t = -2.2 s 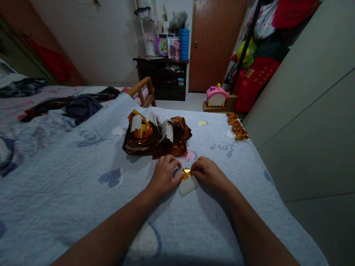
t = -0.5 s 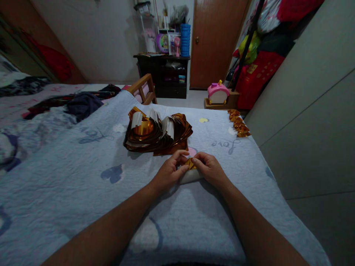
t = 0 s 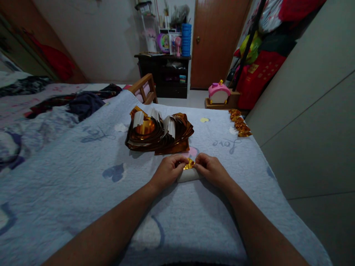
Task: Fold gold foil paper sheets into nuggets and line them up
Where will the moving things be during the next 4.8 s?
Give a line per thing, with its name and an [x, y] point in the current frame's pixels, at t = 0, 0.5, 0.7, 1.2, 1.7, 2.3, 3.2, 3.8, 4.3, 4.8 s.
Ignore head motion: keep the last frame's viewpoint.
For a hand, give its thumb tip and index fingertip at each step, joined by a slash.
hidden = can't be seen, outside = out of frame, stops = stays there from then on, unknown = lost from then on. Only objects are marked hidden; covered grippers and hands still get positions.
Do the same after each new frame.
left hand: [186, 164]/[190, 164] [185, 169]/[188, 170] [186, 170]/[191, 171] [174, 178]/[186, 176] [182, 179]/[185, 175] [174, 179]/[185, 175] [179, 180]/[182, 177] [185, 175]/[186, 177] [188, 178]/[188, 178] [183, 174]/[187, 175]
right hand: [195, 165]/[196, 167] [195, 168]/[191, 168] [192, 175]/[189, 174] [195, 181]/[185, 176] [195, 182]/[186, 176] [200, 181]/[186, 177] [183, 183]/[183, 177] [186, 173]/[182, 172] [191, 178]/[188, 177] [190, 173]/[187, 176]

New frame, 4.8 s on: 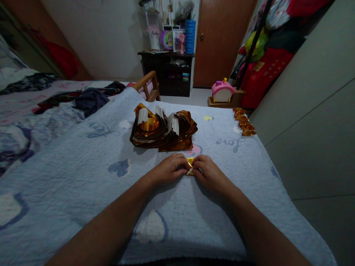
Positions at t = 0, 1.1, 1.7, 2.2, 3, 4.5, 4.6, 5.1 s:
small gold foil paper with white backing: [190, 166] [191, 166] [190, 166] [191, 166] [191, 168] [196, 166] stops
left hand: [187, 171]/[190, 172] [189, 174]/[189, 172] [190, 174]/[189, 172] [189, 173]/[188, 172] [190, 174]/[189, 172] [194, 168]/[194, 160] [195, 169]/[196, 161] [195, 171]/[197, 165]
right hand: [194, 170]/[190, 173] [193, 169]/[191, 170] [193, 168]/[190, 169] [192, 169]/[190, 171] [195, 172]/[189, 168] [205, 163]/[205, 160] [205, 163]/[204, 159] [204, 161]/[201, 161]

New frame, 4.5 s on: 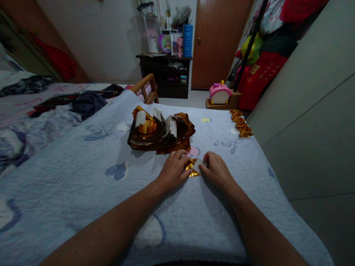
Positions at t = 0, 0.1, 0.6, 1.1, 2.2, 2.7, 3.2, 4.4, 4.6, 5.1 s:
left hand: [192, 170]/[192, 162] [193, 171]/[194, 163] [193, 173]/[195, 167] [194, 173]/[195, 164] [195, 173]/[200, 163] [196, 174]/[199, 168] stops

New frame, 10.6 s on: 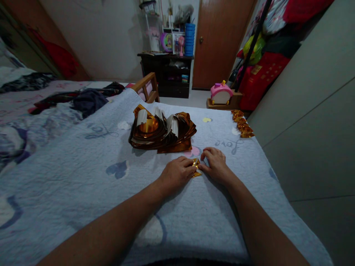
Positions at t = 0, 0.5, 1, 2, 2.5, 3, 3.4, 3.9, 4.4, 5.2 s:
small gold foil paper with white backing: [196, 168] [197, 168] [196, 168] [197, 167] [197, 168] [198, 168] [196, 168] [192, 167] stops
left hand: [196, 173]/[198, 170] [195, 173]/[198, 171] [196, 174]/[200, 167] [196, 174]/[197, 171] [197, 175]/[199, 170] [196, 173]/[199, 170] [194, 172]/[198, 169] [185, 167]/[195, 165] [184, 165]/[186, 164] [185, 174]/[185, 172]
right hand: [200, 164]/[201, 160] [200, 162]/[201, 161] [201, 162]/[198, 161] [199, 158]/[200, 154] [201, 165]/[201, 155] [202, 168]/[203, 160] [204, 165]/[199, 164] [202, 169]/[196, 166] [197, 167]/[191, 165] [196, 164]/[193, 167]

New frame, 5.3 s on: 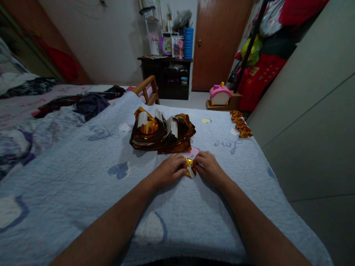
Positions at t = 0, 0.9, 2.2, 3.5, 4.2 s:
left hand: [186, 171]/[185, 172] [186, 175]/[188, 173] [181, 167]/[180, 170] [186, 167]/[189, 165] [185, 166]/[188, 162]
right hand: [195, 165]/[193, 168] [195, 164]/[194, 168] [193, 165]/[191, 167] [194, 163]/[194, 165] [187, 164]/[193, 161]

